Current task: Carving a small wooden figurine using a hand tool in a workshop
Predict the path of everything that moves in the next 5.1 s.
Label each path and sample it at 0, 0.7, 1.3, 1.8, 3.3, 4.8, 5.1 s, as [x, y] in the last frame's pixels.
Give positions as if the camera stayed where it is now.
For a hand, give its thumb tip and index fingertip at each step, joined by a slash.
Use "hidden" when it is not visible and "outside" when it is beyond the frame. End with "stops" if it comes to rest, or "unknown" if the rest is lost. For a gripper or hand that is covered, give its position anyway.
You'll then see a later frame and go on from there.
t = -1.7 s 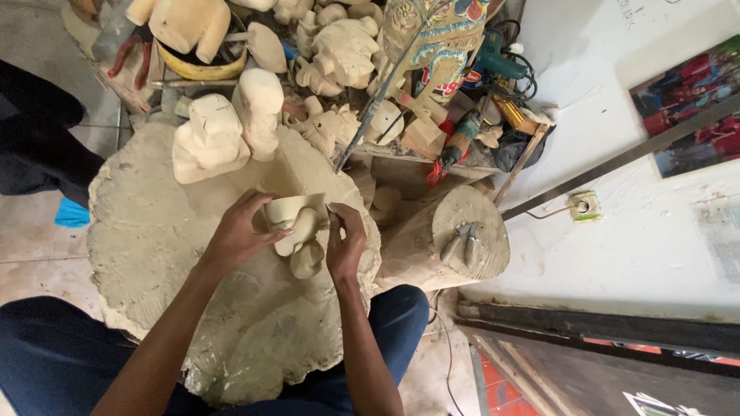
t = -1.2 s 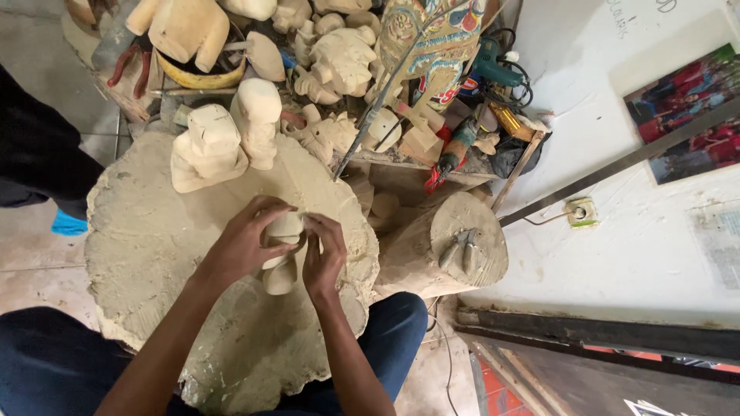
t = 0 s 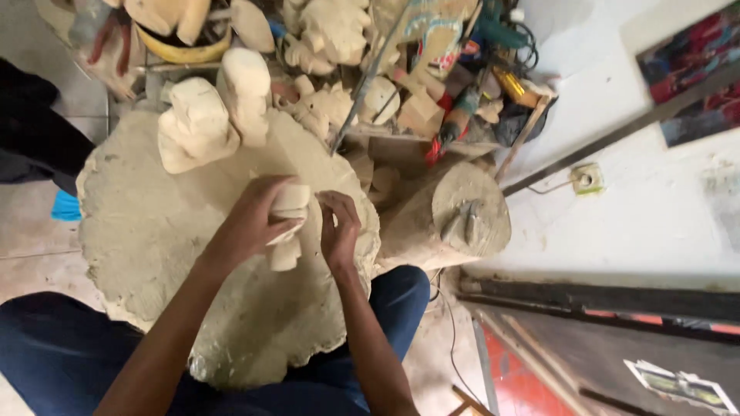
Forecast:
left hand: [298, 226]/[294, 179] [304, 231]/[292, 189] [304, 241]/[289, 195] [300, 237]/[282, 193] [301, 227]/[301, 181] [299, 226]/[294, 181] [296, 233]/[298, 176]

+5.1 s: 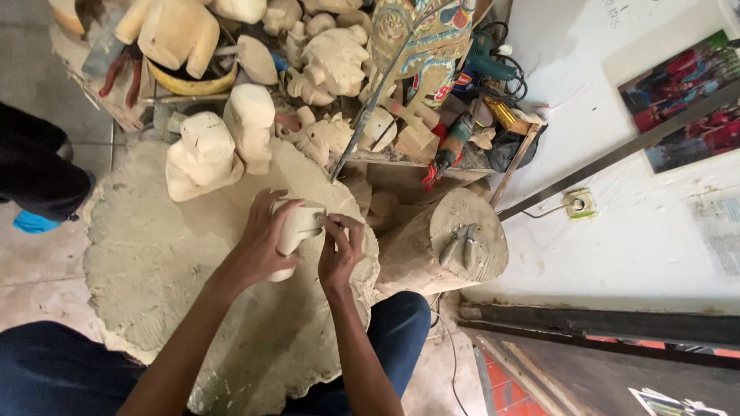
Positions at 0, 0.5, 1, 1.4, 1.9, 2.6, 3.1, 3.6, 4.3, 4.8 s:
small pale wooden figurine: [294, 236] [290, 236] [283, 242] stops
small piece of sandpaper: [323, 220] [330, 212] [303, 216] [306, 219] [311, 220] [301, 214] [291, 234] [303, 226] [296, 225] [305, 213]
left hand: [297, 256]/[301, 200] [291, 260]/[289, 200] [289, 265]/[291, 204] [287, 264]/[290, 204] [287, 267]/[281, 197] [286, 266]/[280, 200] [290, 262]/[292, 200] [288, 263]/[286, 198] [286, 260]/[275, 193] [287, 266]/[284, 198]
right hand: [330, 222]/[321, 220] [336, 217]/[329, 213] [310, 223]/[301, 221] [312, 222]/[303, 223] [312, 225]/[302, 223] [306, 220]/[300, 220] [292, 237]/[287, 238] [305, 235]/[295, 233] [295, 233]/[287, 233] [309, 220]/[302, 219]

